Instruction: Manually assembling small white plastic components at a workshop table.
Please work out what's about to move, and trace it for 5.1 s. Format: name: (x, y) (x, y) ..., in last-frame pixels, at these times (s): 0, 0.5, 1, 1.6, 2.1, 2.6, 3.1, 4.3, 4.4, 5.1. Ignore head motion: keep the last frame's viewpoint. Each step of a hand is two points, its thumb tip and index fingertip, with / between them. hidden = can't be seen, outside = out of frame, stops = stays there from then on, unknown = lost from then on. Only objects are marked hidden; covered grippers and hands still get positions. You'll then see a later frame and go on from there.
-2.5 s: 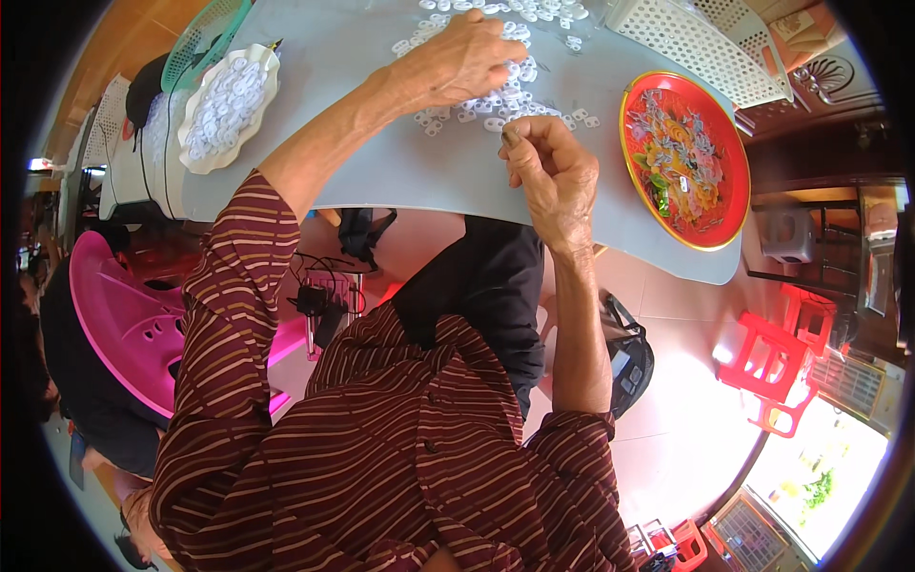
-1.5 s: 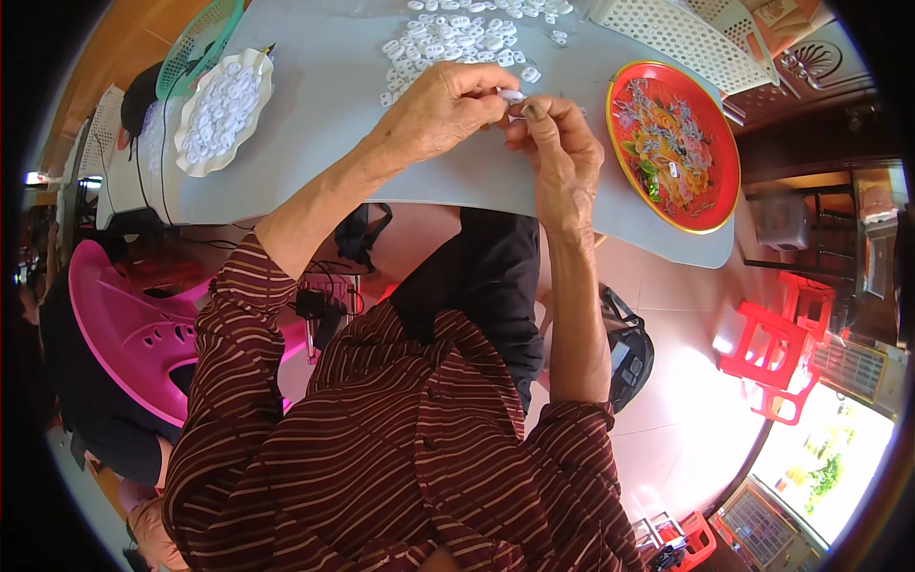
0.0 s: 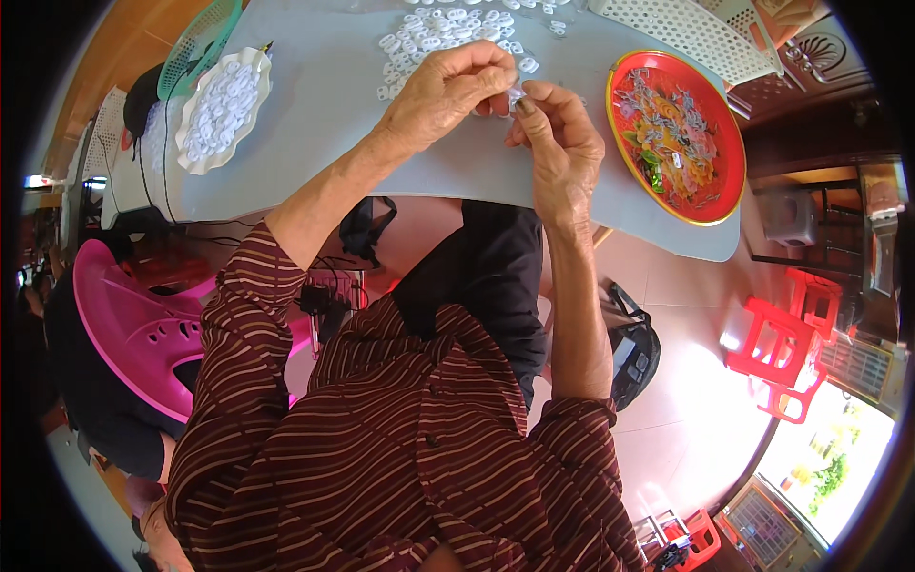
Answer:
small white plastic piece: (515, 93) (511, 94) (517, 99) (519, 93) (500, 116) (494, 125) hidden hidden hidden hidden
left hand: (512, 78)/(513, 82) (500, 76)/(507, 91) (511, 93)/(498, 107) (513, 87)/(503, 101) (492, 101)/(482, 120) (478, 111)/(476, 143) (475, 106)/(488, 143) (403, 86)/(409, 81) (408, 88)/(415, 83) (420, 100)/(424, 93)
right hand: (523, 103)/(520, 92) (522, 107)/(527, 95) (518, 111)/(526, 94) (522, 109)/(527, 86) (487, 126)/(503, 109) (482, 130)/(495, 123) outside (549, 58)/(554, 52) (548, 59)/(554, 53) (534, 84)/(533, 79)

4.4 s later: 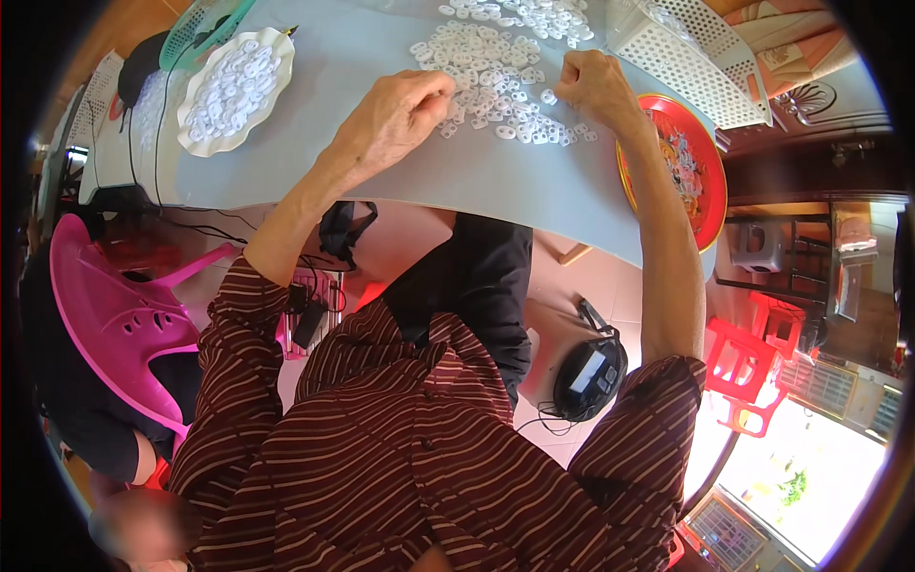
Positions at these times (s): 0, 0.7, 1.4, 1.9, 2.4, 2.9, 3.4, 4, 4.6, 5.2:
small clear plastic piece: hidden hidden hidden hidden hidden hidden (425, 135) (425, 135) (425, 135) (457, 136)
left hand: (437, 99)/(443, 94) (443, 111)/(447, 105) (509, 83)/(497, 100) (525, 82)/(523, 99) (530, 87)/(526, 104) (517, 84)/(518, 103) (417, 112)/(413, 113) (412, 129)/(406, 122) (414, 140)/(414, 131) (427, 145)/(429, 136)
right hand: (564, 88)/(569, 82) (552, 112)/(550, 107) (522, 93)/(523, 74) (532, 100)/(535, 77) (547, 88)/(551, 70) (539, 96)/(534, 86) (520, 132)/(524, 132) (520, 125)/(516, 120) (515, 116)/(514, 116) (518, 106)/(518, 106)

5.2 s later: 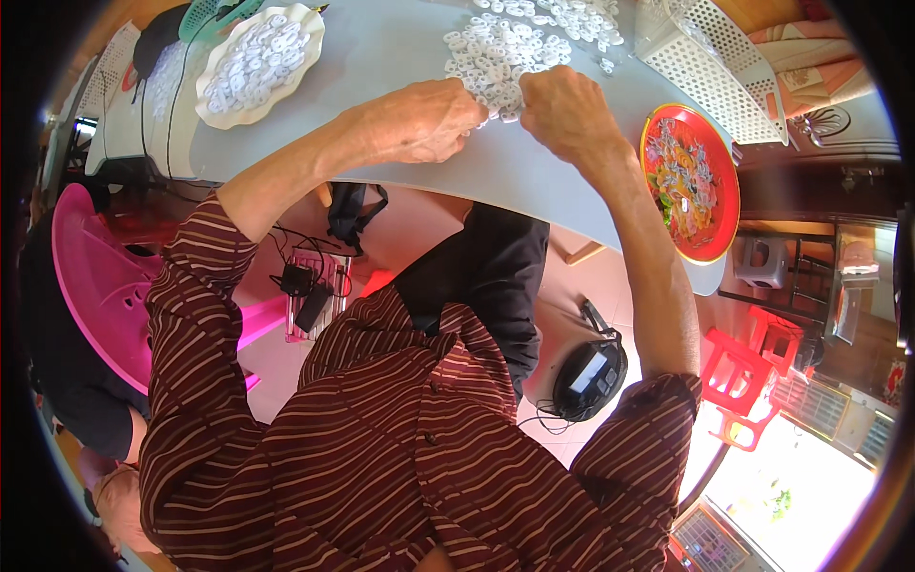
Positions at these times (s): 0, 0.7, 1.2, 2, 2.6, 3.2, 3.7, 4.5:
small clear plastic piece: (487, 127) (524, 133) (520, 141) (519, 139) (530, 144) stops
left hand: (450, 135)/(452, 125) (516, 129)/(516, 138) (512, 137)/(508, 150) (509, 133)/(509, 144) (523, 137)/(518, 149) stops
right hand: (542, 103)/(543, 103) (539, 129)/(534, 122) (530, 136)/(524, 133) (528, 137)/(532, 122) (535, 133)/(532, 137) stops

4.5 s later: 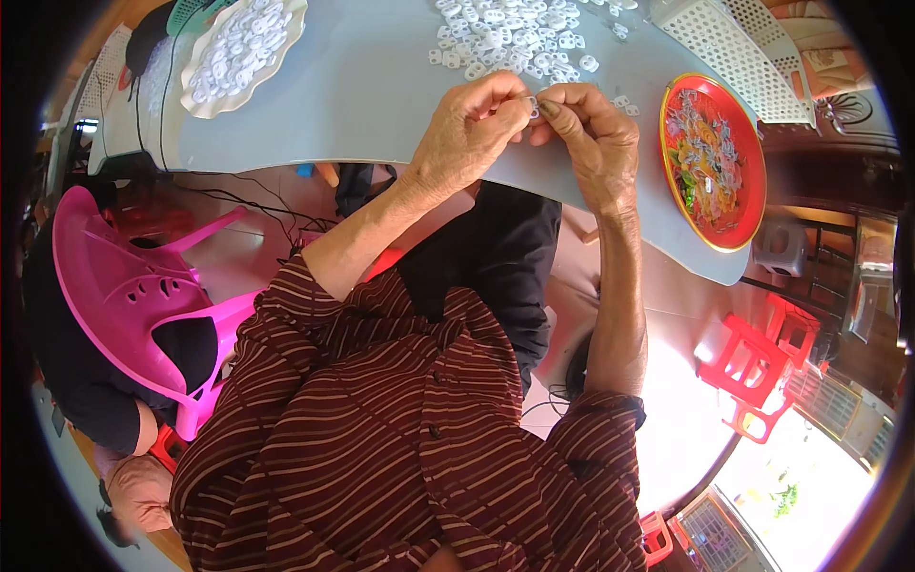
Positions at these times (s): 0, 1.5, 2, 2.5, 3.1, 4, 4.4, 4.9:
right hand: (545, 106)/(538, 100) (550, 102)/(546, 97) (549, 103)/(557, 85) (549, 102)/(557, 83) (544, 96)/(544, 98) (547, 95)/(539, 95) (542, 94)/(542, 100) (547, 100)/(544, 105)

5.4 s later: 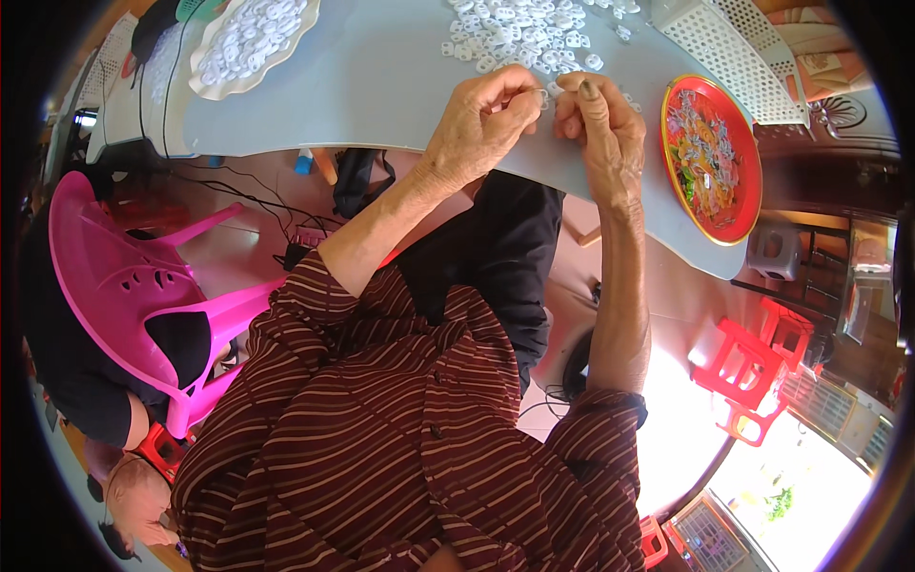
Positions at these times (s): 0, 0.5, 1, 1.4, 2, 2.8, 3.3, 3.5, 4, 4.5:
small clear plastic piece: (543, 99) (544, 99) (541, 94) (534, 88) (577, 104) (582, 109) (602, 101) (604, 105) (607, 104) (600, 96)
small white plastic piece: hidden hidden hidden hidden hidden hidden (584, 71) (588, 83) (595, 99) (587, 86)
left hand: (541, 98)/(539, 104) (539, 96)/(536, 104) (534, 89)/(534, 96) (531, 82)/(532, 93) (556, 34)/(554, 39) (565, 65)/(569, 58) (575, 59)/(575, 71) (577, 92)/(591, 78) (591, 100)/(588, 91) (597, 71)/(598, 71)
right hand: (568, 88)/(557, 91) (550, 90)/(547, 102) (554, 92)/(548, 96) (542, 85)/(539, 92) (585, 108)/(580, 110) (588, 111)/(582, 109) (613, 107)/(599, 105) (629, 101)/(607, 95) (630, 106)/(611, 101) (610, 103)/(601, 95)

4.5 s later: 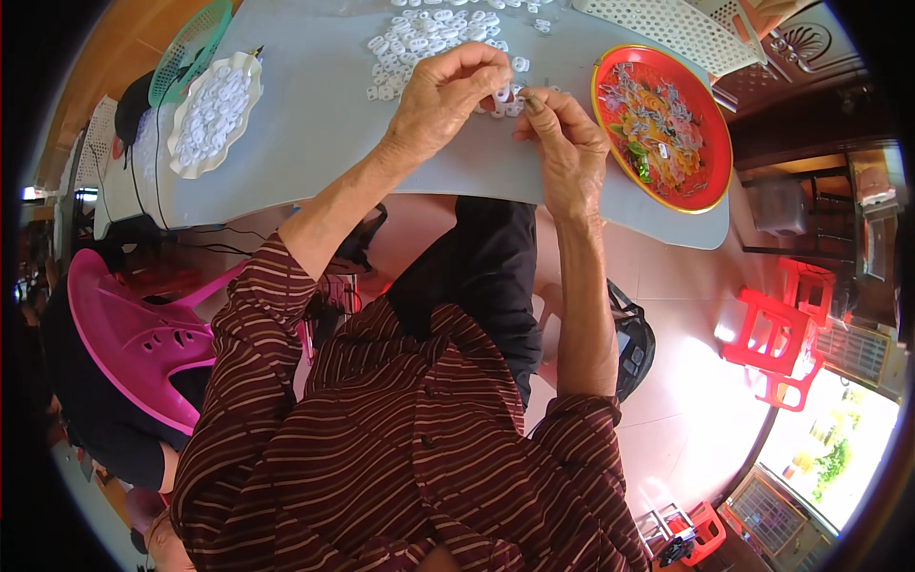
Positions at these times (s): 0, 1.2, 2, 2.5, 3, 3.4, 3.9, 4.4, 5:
small clear plastic piece: (519, 97) (525, 101) (537, 101) (543, 100) (532, 103) hidden hidden hidden hidden
small white plastic piece: (503, 92) (520, 91) (536, 93) (546, 85) (534, 91) (513, 103) (493, 130) stops
left hand: (506, 74)/(512, 73) (538, 79)/(533, 80) (553, 70)/(546, 46) (535, 79)/(533, 83) (519, 92)/(512, 95) (506, 97)/(500, 96) (485, 119)/(467, 129) (481, 129)/(469, 136) (481, 120)/(472, 131)
right hand: (530, 101)/(522, 95) (529, 105)/(540, 93) (552, 100)/(558, 93) (559, 100)/(565, 94) (545, 102)/(549, 93) (501, 120)/(516, 85) (480, 149)/(495, 120) (483, 153)/(495, 130) (492, 144)/(495, 125)

